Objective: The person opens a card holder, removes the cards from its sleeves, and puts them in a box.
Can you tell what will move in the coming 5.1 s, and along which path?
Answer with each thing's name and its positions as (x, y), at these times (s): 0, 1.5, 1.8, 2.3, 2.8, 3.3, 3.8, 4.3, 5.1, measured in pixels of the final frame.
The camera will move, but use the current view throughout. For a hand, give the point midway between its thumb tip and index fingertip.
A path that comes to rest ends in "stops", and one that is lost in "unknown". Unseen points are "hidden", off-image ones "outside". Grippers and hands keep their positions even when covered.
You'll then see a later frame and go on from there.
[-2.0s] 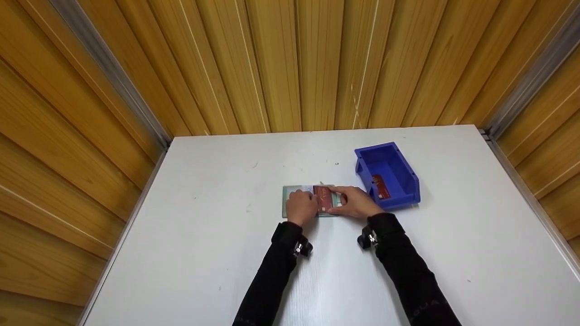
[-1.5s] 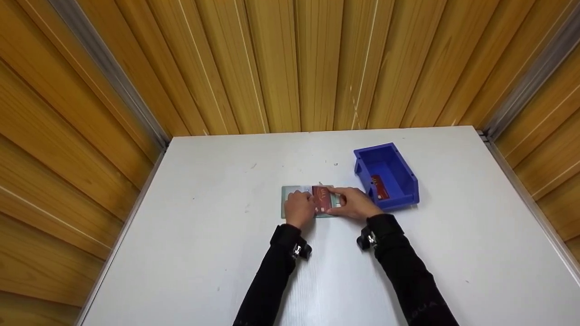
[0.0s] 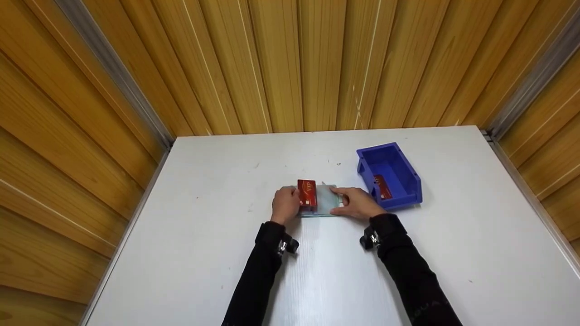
red card: (307, 193) (310, 175) (310, 176) (316, 181) (316, 182) (317, 182) (323, 179) (329, 176) (339, 168)
left hand: (305, 196) (306, 181) (307, 181) (313, 185) (314, 187) (315, 188) (316, 188) (312, 198) (308, 200)
right hand: (335, 203) (335, 199) (339, 180) (327, 176) (325, 181) (326, 181) (333, 179) (340, 176) (350, 168)

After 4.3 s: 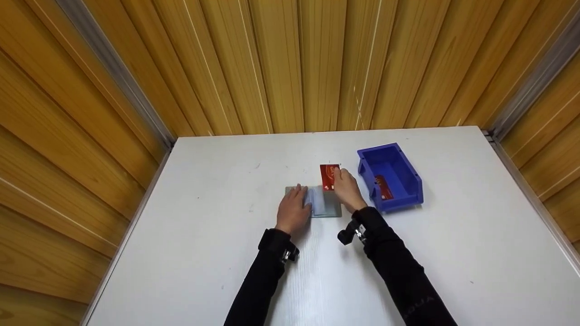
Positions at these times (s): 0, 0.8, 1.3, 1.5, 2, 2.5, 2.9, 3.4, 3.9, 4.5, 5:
red card: (330, 177) (340, 169) (375, 158) (386, 162) (387, 172) (383, 177) (381, 178) (380, 180) (380, 180) (380, 180) hidden
right hand: (341, 177) (351, 169) (387, 159) (398, 162) (399, 172) (391, 178) (390, 181) (389, 179) (390, 180) (390, 181) (387, 161)

